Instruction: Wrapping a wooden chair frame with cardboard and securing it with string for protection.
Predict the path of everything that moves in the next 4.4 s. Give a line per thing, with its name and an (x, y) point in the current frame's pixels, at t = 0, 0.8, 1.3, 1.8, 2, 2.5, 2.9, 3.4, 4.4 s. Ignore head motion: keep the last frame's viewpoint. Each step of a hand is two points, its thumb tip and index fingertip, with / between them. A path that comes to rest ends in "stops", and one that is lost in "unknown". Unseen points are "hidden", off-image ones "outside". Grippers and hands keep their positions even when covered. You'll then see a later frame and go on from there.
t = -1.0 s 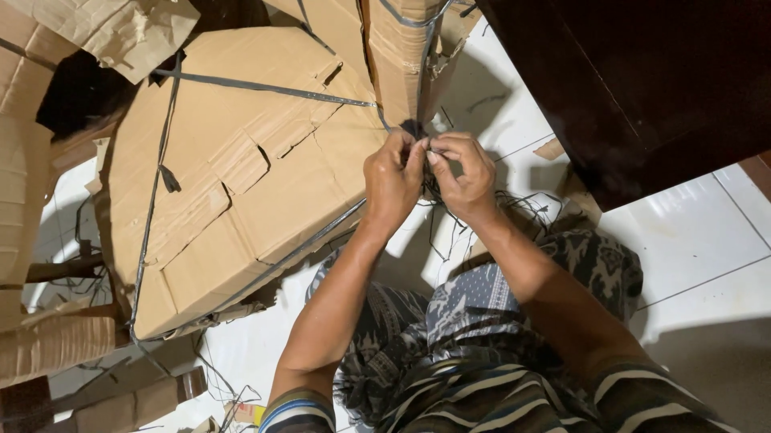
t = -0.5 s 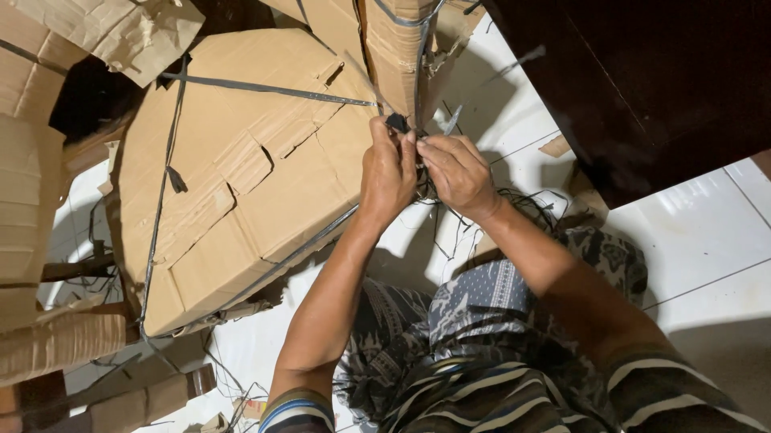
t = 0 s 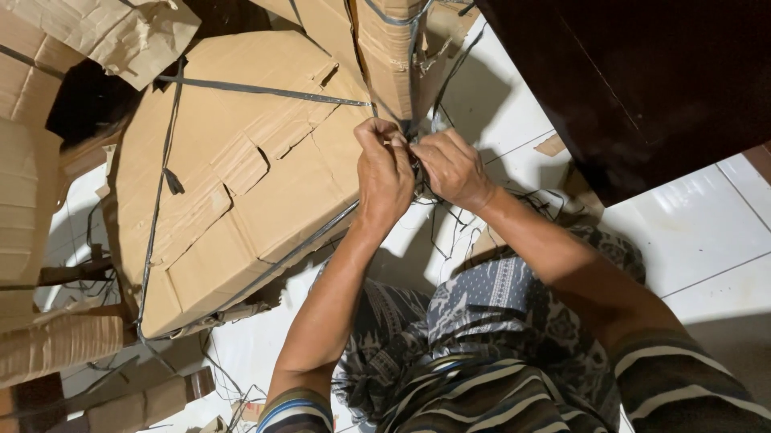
cardboard-wrapped wooden chair: (239, 159) (239, 159) (239, 159) (239, 159) (239, 159) (239, 159) (239, 159) (239, 159) (73, 75)
left hand: (394, 139)/(389, 126) (391, 154)/(396, 147) (399, 145)/(406, 153) (387, 142)/(393, 150) (372, 130)/(378, 139) (344, 178)/(317, 156) (344, 180)/(312, 158) (270, 216)/(256, 206) outside
right hand: (419, 152)/(409, 149) (419, 149)/(415, 148) (411, 156)/(410, 154) (413, 149)/(410, 147) (427, 131)/(427, 134) (476, 157)/(473, 145) (422, 229)/(412, 224) (349, 192)/(338, 178) outside

